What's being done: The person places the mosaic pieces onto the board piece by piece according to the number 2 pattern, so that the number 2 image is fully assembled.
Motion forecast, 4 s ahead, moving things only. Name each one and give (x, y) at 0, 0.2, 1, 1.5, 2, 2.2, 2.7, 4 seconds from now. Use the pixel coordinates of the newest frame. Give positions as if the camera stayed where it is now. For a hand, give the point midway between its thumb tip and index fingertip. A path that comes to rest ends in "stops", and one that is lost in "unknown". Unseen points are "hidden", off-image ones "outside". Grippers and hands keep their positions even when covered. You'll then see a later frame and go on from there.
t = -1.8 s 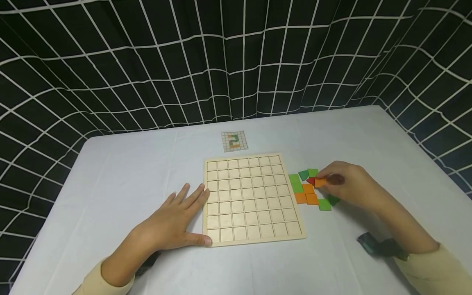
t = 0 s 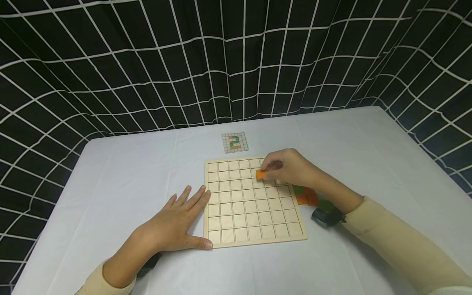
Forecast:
orange square tile: (261, 175) (257, 175) (240, 174) (233, 174) stops
right hand: (266, 176) (262, 177) (245, 176) (241, 179) (261, 199) (292, 182) (301, 181) (297, 180)

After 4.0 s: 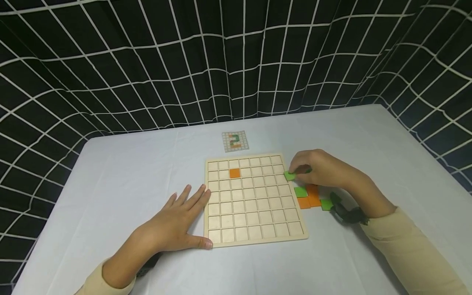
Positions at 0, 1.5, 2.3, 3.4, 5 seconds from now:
light green square tile: (290, 176) (254, 173) (246, 173) stops
dark green quarter-circle tile: (305, 174) (305, 174) (305, 174) (298, 169) (270, 170)
right hand: (298, 179) (261, 174) (262, 196) (301, 172) (272, 174)

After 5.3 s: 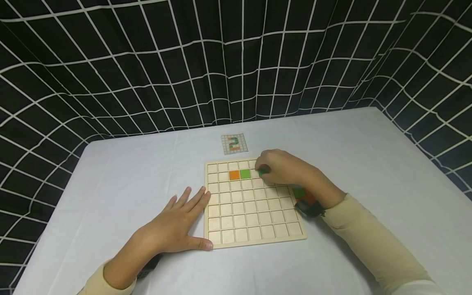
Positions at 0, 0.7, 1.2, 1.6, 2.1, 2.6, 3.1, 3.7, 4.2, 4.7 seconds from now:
light green square tile: (313, 174) (313, 174) (314, 173) (314, 173) (309, 172) (299, 177) (281, 182) (263, 184) (258, 183) (258, 183)
right hand: (264, 175) (259, 176) (297, 170) (319, 174) (314, 174) (304, 178) (286, 185) (268, 185) (261, 186) (304, 187)

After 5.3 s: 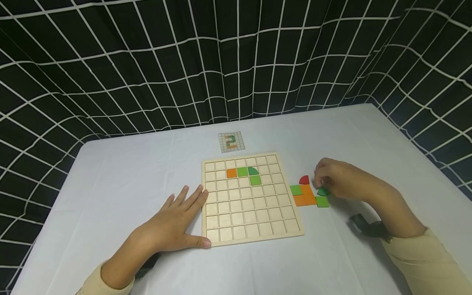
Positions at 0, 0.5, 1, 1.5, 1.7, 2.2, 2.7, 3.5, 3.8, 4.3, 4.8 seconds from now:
dark green quarter-circle tile: (323, 192) (322, 183) (318, 183) (310, 183) (304, 185) (285, 186) (270, 187) (258, 188) stops
right hand: (328, 189) (319, 190) (317, 190) (311, 189) (305, 190) (287, 191) (272, 193) (261, 195) (259, 196) (266, 198) (266, 199)

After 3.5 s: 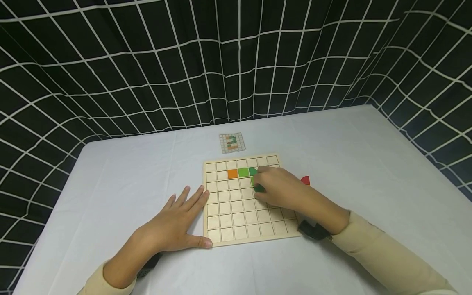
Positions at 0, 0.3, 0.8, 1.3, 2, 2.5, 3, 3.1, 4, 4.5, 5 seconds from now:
light green square tile: (323, 202) (323, 202) (323, 202) (323, 202) (322, 199) (322, 196) (321, 195) (320, 195) (310, 191) (300, 189) (280, 189)
right hand: (262, 196) (260, 196) (267, 198) (267, 199) (313, 203) (322, 202) (323, 203) (323, 203) (313, 195) (307, 195) (289, 193)

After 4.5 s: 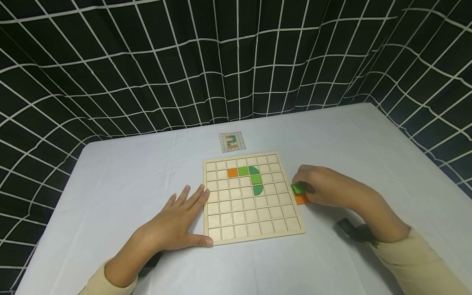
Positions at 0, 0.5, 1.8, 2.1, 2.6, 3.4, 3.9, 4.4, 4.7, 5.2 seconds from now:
light green square tile: (299, 188) (280, 188) (247, 192) stops
red quarter-circle tile: (304, 179) (304, 179) (304, 179) (304, 179) (302, 177) (298, 175) (289, 177) (271, 183) (264, 185) (254, 187)
right hand: (307, 194) (289, 192) (255, 197) (256, 202) (301, 186) (305, 180) (295, 180) (276, 186) (270, 188) (260, 189)

